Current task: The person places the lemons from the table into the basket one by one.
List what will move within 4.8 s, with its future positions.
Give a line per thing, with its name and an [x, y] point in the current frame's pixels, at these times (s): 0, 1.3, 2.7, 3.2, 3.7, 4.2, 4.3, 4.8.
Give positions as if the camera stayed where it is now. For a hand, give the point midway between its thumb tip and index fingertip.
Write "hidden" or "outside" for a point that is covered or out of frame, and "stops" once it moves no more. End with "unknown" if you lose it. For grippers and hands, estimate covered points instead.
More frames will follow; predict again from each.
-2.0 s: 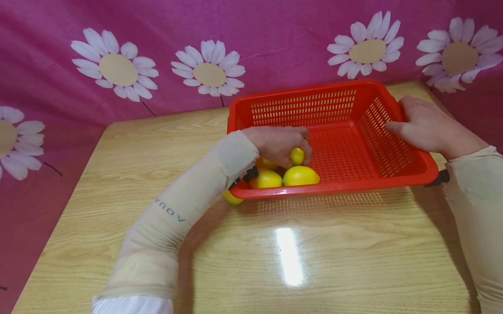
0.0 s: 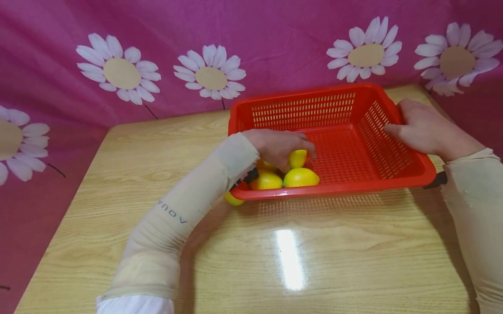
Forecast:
left hand: [303, 171] [304, 156] [289, 138] [285, 137] [277, 131] [272, 130] [271, 129] [265, 127]

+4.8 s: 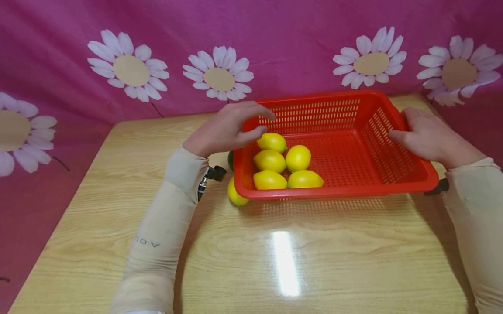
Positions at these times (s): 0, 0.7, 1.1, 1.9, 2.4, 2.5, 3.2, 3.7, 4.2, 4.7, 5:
left hand: [272, 129] [263, 129] [253, 127] [239, 124] [235, 126] [235, 128] [238, 134] [241, 142] [245, 147] [249, 149] [249, 152]

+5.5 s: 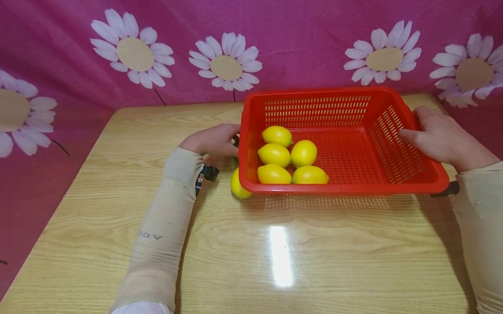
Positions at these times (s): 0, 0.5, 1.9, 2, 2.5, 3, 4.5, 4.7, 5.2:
dark green lime: [237, 149] [238, 146] [236, 141] [236, 140] [236, 137] [235, 134] [223, 121] [223, 120] [220, 115]
left hand: [255, 149] [257, 152] [254, 148] [254, 147] [255, 144] [252, 140] [237, 125] [237, 123] [235, 118]

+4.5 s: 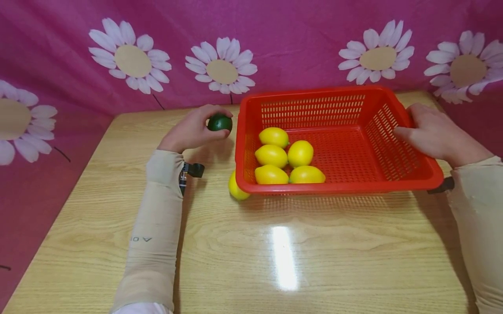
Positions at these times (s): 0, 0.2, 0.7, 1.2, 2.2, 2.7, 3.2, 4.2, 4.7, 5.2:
dark green lime: [220, 124] [219, 122] [216, 118] [217, 113] [228, 108] [232, 106] [237, 105] [250, 101] [256, 99] [263, 95]
left hand: [234, 128] [234, 125] [231, 121] [232, 116] [244, 112] [248, 110] [252, 109] [264, 105] [271, 104] [277, 101]

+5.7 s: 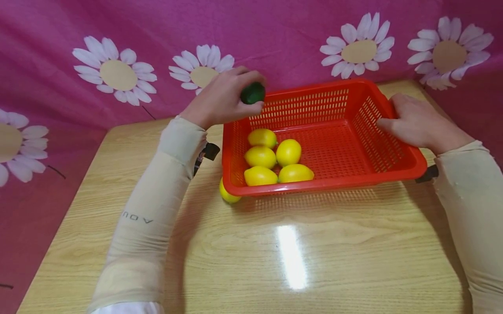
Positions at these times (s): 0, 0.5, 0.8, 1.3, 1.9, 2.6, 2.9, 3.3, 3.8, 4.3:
dark green lime: [252, 93] [260, 90] [265, 89] [272, 90] [278, 92] [285, 95] [285, 97] [289, 100] [292, 104] [291, 110]
left hand: [267, 99] [273, 96] [279, 96] [286, 97] [292, 98] [298, 102] [298, 103] [301, 106] [304, 110] [302, 117]

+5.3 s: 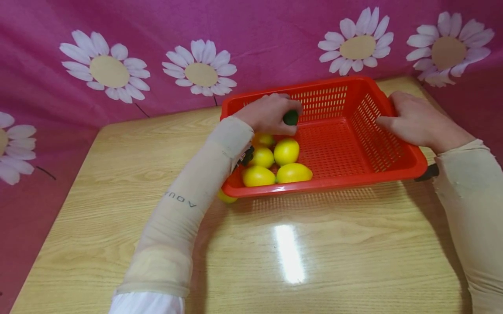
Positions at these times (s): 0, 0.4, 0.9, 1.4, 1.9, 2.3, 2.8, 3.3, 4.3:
dark green lime: [289, 118] [290, 121] [289, 123] [288, 124] [287, 125] stops

